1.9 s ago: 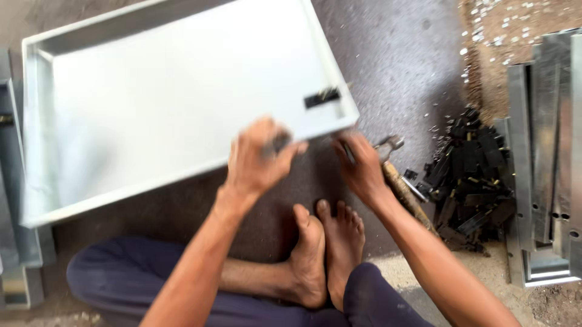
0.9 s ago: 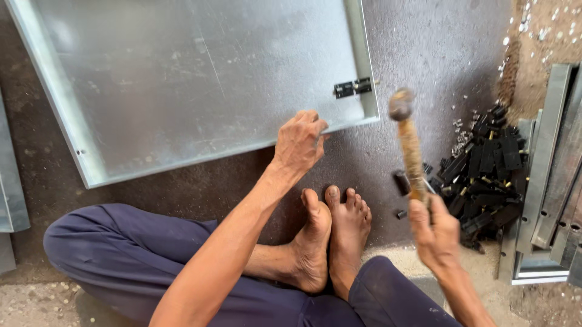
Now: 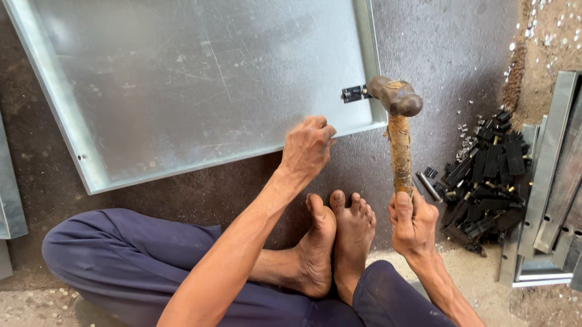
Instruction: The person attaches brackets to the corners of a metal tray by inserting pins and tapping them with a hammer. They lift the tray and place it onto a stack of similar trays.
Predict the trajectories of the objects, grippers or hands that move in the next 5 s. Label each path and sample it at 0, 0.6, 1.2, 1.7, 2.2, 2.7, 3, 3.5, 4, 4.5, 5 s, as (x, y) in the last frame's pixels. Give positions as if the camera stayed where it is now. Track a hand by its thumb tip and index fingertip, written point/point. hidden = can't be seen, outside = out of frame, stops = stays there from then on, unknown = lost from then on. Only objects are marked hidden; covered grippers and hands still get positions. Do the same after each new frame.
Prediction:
galvanized metal tray: (200, 73) (205, 66) (205, 66) (205, 66) (205, 66) (205, 66) (205, 66) (205, 66) (205, 66) (220, 52) outside
wooden-handled hammer: (400, 145) (387, 152) (525, 158) (518, 174) (396, 148) (397, 145) (548, 166) (511, 147) (435, 162) (423, 166) (423, 166)
thin steel punch: (428, 187) (428, 187) (426, 187) (360, 91) (351, 97) (324, 56) (335, 52) (335, 48) (365, 153) (384, 187) (403, 223)
left hand: (334, 139)/(331, 135) (346, 81)/(336, 76) (416, 161)/(424, 159) (363, 102)/(373, 91) (351, 97)/(360, 88) (343, 74)/(332, 70) (348, 88)/(328, 70) (351, 86)/(329, 63) (365, 92)/(342, 84) (306, 125)/(306, 116) unknown
right hand: (400, 195)/(394, 210) (398, 195)/(393, 206) (486, 222)/(456, 216) (489, 233)/(460, 233) (420, 199)/(414, 209) (407, 193)/(399, 212) (453, 207)/(429, 204) (433, 203)/(421, 192) (439, 197)/(445, 204) (379, 164)/(387, 148) (443, 97)/(462, 71)

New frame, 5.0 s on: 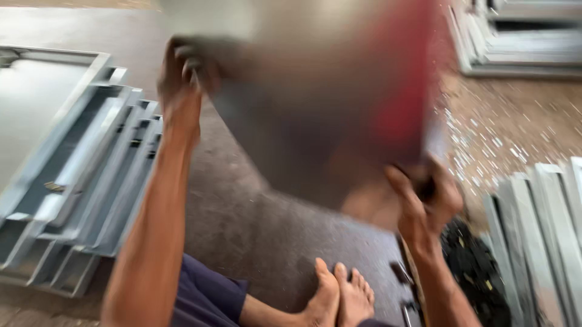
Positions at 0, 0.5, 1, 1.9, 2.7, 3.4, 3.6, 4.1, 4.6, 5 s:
galvanized metal tray: (309, 100) (261, 178) (261, 190) (264, 177) stops
wooden-handled hammer: (407, 259) (407, 259) (407, 259) (407, 259) (407, 259) (407, 259) (407, 259) (404, 263) (391, 207) (386, 185)
black latch bracket with brass pin: hidden hidden hidden (338, 160) (359, 143) (363, 136) (365, 139) (359, 142) (356, 146) (353, 148)
left hand: (213, 91)/(184, 52) (263, 238)/(261, 237) (300, 265)/(285, 260) (320, 175)/(321, 164) (343, 167)/(346, 162) (350, 165)/(349, 158) (351, 167)/(350, 160) (347, 168)/(347, 162) (348, 171)/(347, 168) (347, 172)/(345, 170)
right hand: (385, 178)/(392, 171) (341, 242)/(338, 230) (453, 272)/(468, 263) (429, 235)/(434, 237) (382, 173)/(379, 169) (360, 167)/(365, 170) (368, 178)/(373, 178) (407, 275)/(423, 279) (395, 229)/(394, 236) (382, 205)/(382, 218)

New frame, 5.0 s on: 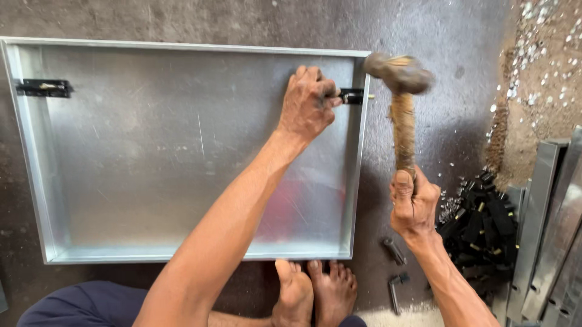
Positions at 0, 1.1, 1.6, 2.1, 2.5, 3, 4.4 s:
wooden-handled hammer: (404, 127) (461, 175) outside (427, 108) (437, 182) (423, 205) (407, 225)
black latch bracket with brass pin: (347, 96) (400, 117) (400, 117) (400, 117) (400, 117) (400, 117) (348, 85)
thin steel punch: (394, 297) (363, 87) (369, 58) (350, 42) (408, 170) (437, 225) (437, 225)
thick dark cylindrical punch: (394, 251) (394, 251) (394, 251) (394, 251) (385, 178) (370, 49) (386, 142)
left hand: (337, 99)/(333, 95) (374, 96)/(383, 88) (367, 66)/(374, 52) (357, 47)/(360, 42) (392, 244)/(405, 236) (370, 60)/(378, 36) (347, 94)/(347, 73)
right hand: (395, 171)/(391, 177) (460, 223)/(445, 240) (491, 217)/(477, 207) (444, 170)/(442, 194) (449, 224)/(447, 237) (432, 252)/(430, 267) (422, 269)/(433, 276)

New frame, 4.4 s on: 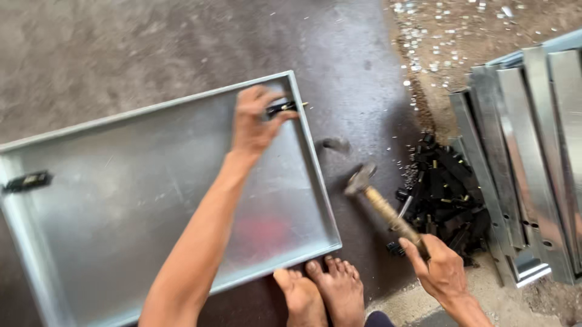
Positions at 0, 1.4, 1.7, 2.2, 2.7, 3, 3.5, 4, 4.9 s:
galvanized metal tray: (164, 209) (165, 154) (173, 196) (179, 193) stops
wooden-handled hammer: (387, 212) hidden (390, 220) (390, 220) (392, 211) (347, 163) (337, 147) (342, 143) (400, 112)
black latch bracket with brass pin: (282, 109) (263, 103) (275, 100) (283, 103) stops
small dark metal block: hidden (383, 98) (385, 73) (383, 45) stops
left hand: (290, 117)/(284, 101) (175, 223)/(143, 239) (256, 285)/(235, 297) (252, 229)/(244, 224) (277, 103)/(253, 69) (275, 103)/(251, 68) (276, 104)/(251, 73) (276, 106)/(248, 79) (274, 100)/(247, 55)
right hand: (405, 243)/(418, 247) (297, 136)/(302, 123) (354, 189)/(359, 171) (405, 233)/(418, 235) (401, 244)/(417, 230) (358, 199)/(360, 195) (343, 191)/(344, 206) (344, 184)/(346, 198) (373, 174)/(365, 191)

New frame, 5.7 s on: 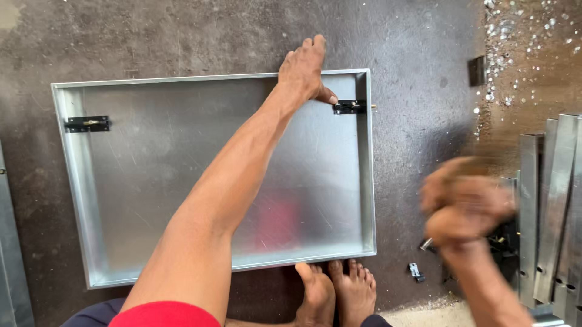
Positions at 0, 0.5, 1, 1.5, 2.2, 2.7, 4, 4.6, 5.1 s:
galvanized metal tray: (220, 174) (220, 174) (227, 167) (125, 205) outside outside hidden hidden hidden
smudged galvanized metal tray: hidden hidden hidden hidden hidden hidden (252, 219) (172, 170) (181, 181)
wooden-handled hammer: (500, 163) (406, 173) (403, 203) stops
black latch bracket with brass pin: (350, 107) (344, 104) (337, 101) (280, 167) outside hidden hidden hidden hidden
left hand: (335, 105)/(318, 53) (347, 106)/(327, 87) (281, 245)/(280, 262) (111, 292)/(129, 257) outside outside (75, 293)/(52, 213) (301, 231)/(286, 223) (312, 211)/(316, 196)
right hand: (461, 188)/(435, 194) (414, 221)/(417, 232) (309, 247)/(320, 241) (284, 267)/(284, 257) (141, 313)/(137, 298) (269, 251)/(270, 235) (364, 293)/(348, 290) (442, 248)/(447, 234) (425, 218)/(430, 210)

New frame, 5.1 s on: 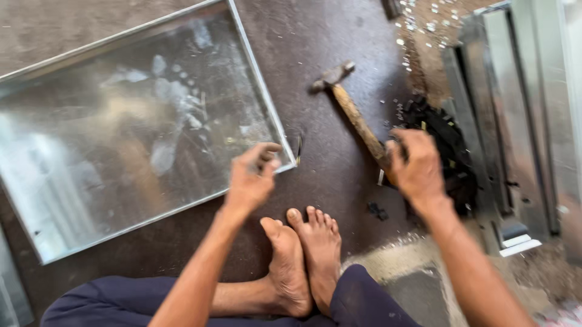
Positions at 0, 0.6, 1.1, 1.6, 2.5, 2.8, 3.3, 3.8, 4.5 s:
wooden-handled hammer: (356, 121) (356, 121) (356, 121) (356, 121) (356, 121) (356, 121) (347, 178) (327, 175) (425, 163)
black latch bracket with brass pin: (298, 150) (304, 108) (262, 148) (272, 157) (292, 154) (293, 148) (297, 151) (296, 148) (279, 154)
left hand: (278, 161)/(279, 147) (293, 103)/(297, 103) (255, 157)/(250, 141) (261, 161)/(264, 154) (280, 163)/(277, 152) (283, 158)/(279, 148) (284, 157)/(280, 155) (285, 157)/(280, 157) (370, 188)/(377, 185)
right hand: (390, 145)/(395, 137) (403, 140)/(407, 134) (298, 171)/(296, 163) (295, 179)/(293, 170) (297, 162)/(304, 160) (342, 157)/(357, 142) (358, 214)/(359, 227) (341, 211)/(350, 221) (423, 209)/(410, 224)

